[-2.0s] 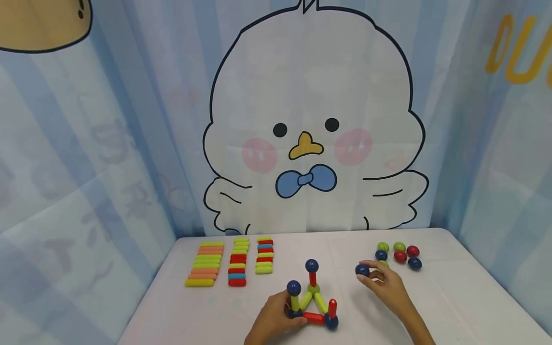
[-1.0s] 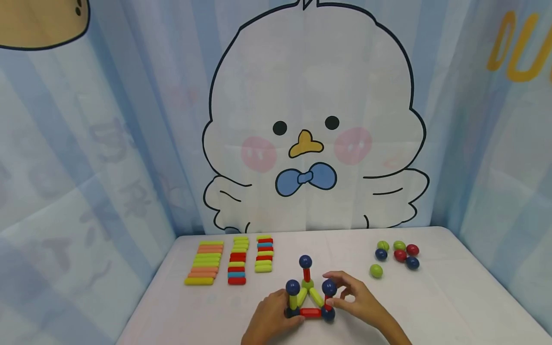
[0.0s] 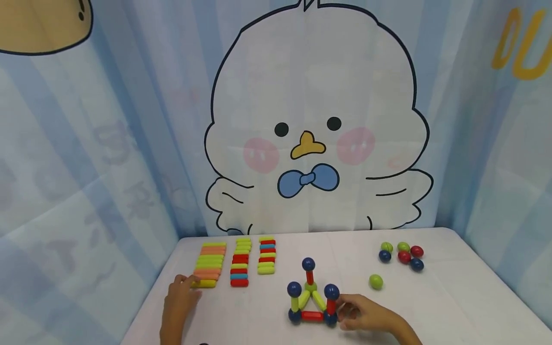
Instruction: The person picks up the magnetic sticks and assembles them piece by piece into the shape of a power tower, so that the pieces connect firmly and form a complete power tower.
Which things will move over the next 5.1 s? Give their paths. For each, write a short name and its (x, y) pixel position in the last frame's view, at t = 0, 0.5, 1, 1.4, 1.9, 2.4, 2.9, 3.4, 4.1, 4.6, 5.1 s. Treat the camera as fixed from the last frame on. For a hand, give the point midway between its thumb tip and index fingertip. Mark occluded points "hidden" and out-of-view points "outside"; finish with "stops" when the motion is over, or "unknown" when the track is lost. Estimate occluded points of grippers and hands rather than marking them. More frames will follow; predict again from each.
dark blue magnetic ball: (331, 291) (331, 291) (331, 291) (331, 291) (331, 291) (331, 291) (331, 291) (328, 305) (321, 301) (316, 303) (305, 303)
long yellow magnetic stick: (204, 284) (207, 288) (260, 284) (290, 278) (303, 288) (302, 288) (307, 291) (313, 285) (320, 280) (321, 283) (319, 286)
long salmon magnetic stick: (206, 277) (206, 277) (206, 277) (206, 277) (206, 277) (206, 277) (206, 277) (207, 278) (206, 285) (213, 293) (272, 294)
left hand: (203, 286) (207, 295) (263, 284) (293, 284) (297, 292) (295, 296) (281, 296) (218, 275) (209, 285) (217, 295) (275, 288)
right hand: (337, 313) (335, 304) (317, 279) (313, 282) (312, 280) (312, 280) (314, 289) (323, 288) (329, 288) (329, 297) (324, 302)

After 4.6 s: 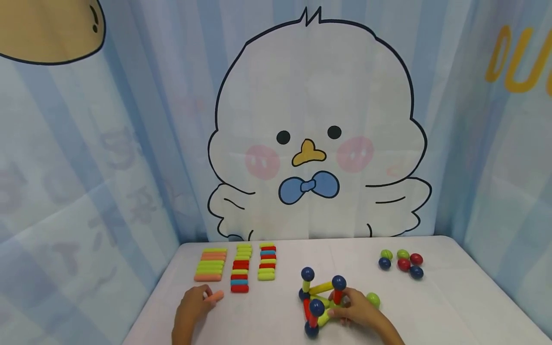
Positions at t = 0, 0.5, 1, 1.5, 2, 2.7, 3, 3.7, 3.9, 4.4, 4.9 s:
magnetic stick and ball tower: (321, 302) (316, 303) (316, 303) (315, 303) (314, 303) (315, 296) (316, 293) (308, 303) (308, 303) (307, 306) (305, 311)
dark blue magnetic ball: (317, 308) (305, 308) (304, 308) (304, 308) (304, 308) (298, 294) (299, 289) (287, 291) (288, 292) (286, 291) (286, 285)
long yellow magnetic stick: (321, 288) (319, 291) (318, 292) (318, 292) (318, 292) (322, 290) (324, 289) (317, 297) (317, 297) (318, 300) (316, 313)
long salmon magnetic stick: (213, 298) (273, 299) (297, 294) (303, 293) (302, 293) (307, 285) (310, 282) (302, 290) (302, 291) (302, 292) (305, 295)
long salmon magnetic stick: (208, 278) (208, 278) (208, 278) (208, 278) (208, 278) (208, 278) (210, 277) (210, 293) (226, 308) (274, 324) (281, 312)
left hand: (217, 300) (275, 294) (301, 295) (306, 297) (303, 297) (240, 279) (214, 282) (214, 297) (228, 309) (276, 320) (286, 308)
right hand: (329, 303) (324, 307) (324, 307) (324, 308) (323, 308) (323, 303) (323, 300) (327, 308) (327, 293) (318, 293) (316, 305)

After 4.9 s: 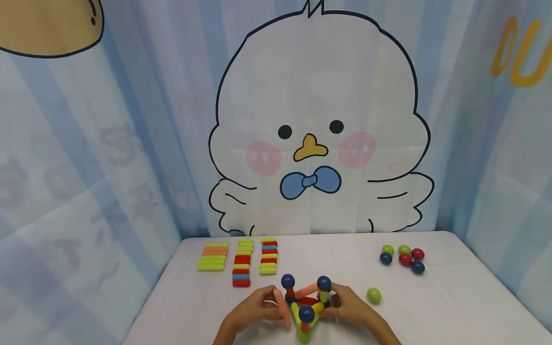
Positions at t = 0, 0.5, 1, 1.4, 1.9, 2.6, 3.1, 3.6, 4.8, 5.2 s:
dark blue magnetic ball: (288, 281) (294, 273) (294, 273) (294, 273) (294, 273) (294, 273) (294, 273) (294, 273) (299, 271) (299, 271)
long salmon magnetic stick: (283, 307) (290, 303) (294, 300) (295, 298) (298, 293) (298, 293) (298, 293) hidden (300, 298) (300, 298)
short red magnetic stick: (241, 284) (241, 284) (241, 284) (241, 284) (241, 284) (250, 293) (290, 284) (299, 287) stops
left hand: (287, 303) (297, 296) (302, 300) (301, 304) (269, 285) (255, 293) (292, 278) (302, 284) (256, 278) (243, 284)

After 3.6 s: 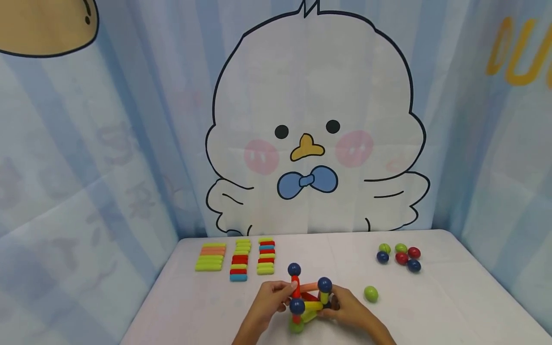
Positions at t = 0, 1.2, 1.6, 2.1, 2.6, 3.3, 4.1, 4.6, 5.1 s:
magnetic stick and ball tower: (307, 299) (309, 296) (309, 297) (309, 305) (308, 305) (306, 309) (305, 309) (306, 311) (305, 303)
dark blue magnetic ball: (294, 269) (295, 270) (295, 271) (291, 285) (289, 287) (286, 293) (286, 293) (286, 294) (290, 278)
long salmon magnetic stick: (309, 287) (311, 284) (311, 284) (312, 292) (309, 291) (307, 296) stops
long salmon magnetic stick: hidden (297, 297) (297, 297) (301, 313) (302, 314) (300, 320) (300, 320) (298, 321) (300, 304)
short red magnetic stick: (296, 287) (299, 285) (299, 285) (301, 300) (302, 300) (301, 307) (301, 307) (298, 309) (292, 295)
short light blue magnetic stick: (238, 278) (238, 278) (240, 279) (239, 283) (257, 284) (290, 274) (303, 288) (304, 291) (306, 286)
left hand: (299, 283) (253, 278) (240, 284) (239, 287) (261, 282) (293, 271) (305, 283) (282, 269) (266, 272)

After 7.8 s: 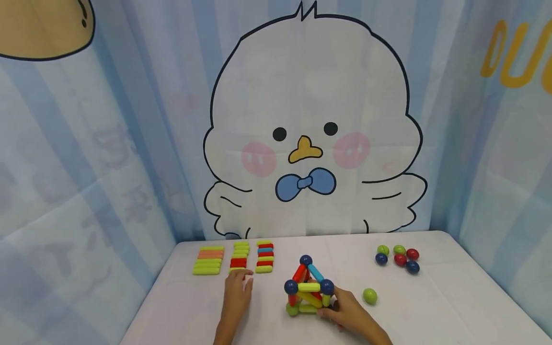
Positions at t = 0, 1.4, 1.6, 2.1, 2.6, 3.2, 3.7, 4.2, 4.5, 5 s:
short lime magnetic stick: (264, 269) (264, 269) (264, 269) (264, 269) (266, 274) (274, 288) (280, 275) (288, 284) stops
left hand: (256, 276) (295, 253) (302, 254) (280, 256) (269, 276) (277, 291) (285, 274) (291, 282) (282, 273) (238, 268)

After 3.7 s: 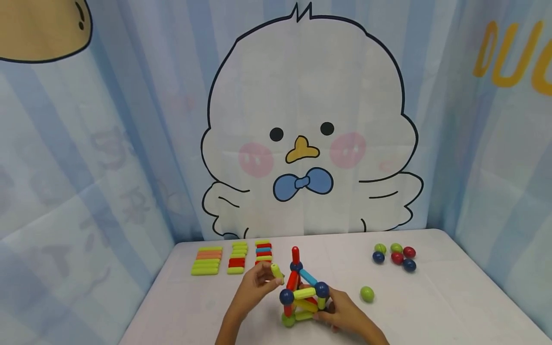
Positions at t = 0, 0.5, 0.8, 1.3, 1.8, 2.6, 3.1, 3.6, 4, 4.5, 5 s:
dark blue magnetic ball: (296, 266) (296, 266) (296, 266) (296, 266) (296, 266) (311, 262) (311, 262) (311, 262) (310, 261) (304, 264) (303, 264)
green magnetic ball: (367, 294) (367, 294) (367, 294) (367, 294) (367, 294) (367, 294) (367, 294) (367, 294) (366, 293) (365, 291) (331, 248)
short red magnetic stick: (292, 281) (292, 281) (292, 281) (292, 281) (292, 281) (299, 269) (298, 269) (298, 269) (299, 272) (296, 276) (296, 277)
short lime magnetic stick: (304, 292) (304, 292) (304, 292) (304, 292) (304, 292) (292, 284) (296, 285) (300, 286) (304, 286) (305, 291) (305, 291)
short red magnetic stick: (296, 255) (296, 255) (296, 255) (296, 255) (296, 255) (311, 251) (311, 250) (311, 250) (310, 250) (303, 253) (303, 252)
short lime magnetic stick: (278, 274) (286, 283) (286, 283) (286, 283) (286, 283) (283, 264) (284, 266) (284, 266) (286, 270) (286, 277) (286, 279)
short lime magnetic stick: (235, 271) (235, 271) (235, 271) (236, 270) (238, 278) (299, 284) (313, 282) (318, 281) (322, 280) stops
left hand: (283, 273) (289, 281) (280, 272) (237, 268) (245, 277) (303, 280) (317, 279) (280, 262) (293, 277) (293, 284) (295, 281)
right hand: (314, 302) (314, 302) (314, 302) (314, 304) (314, 302) (307, 306) (307, 305) (311, 306) (340, 292) (358, 293) (329, 247)

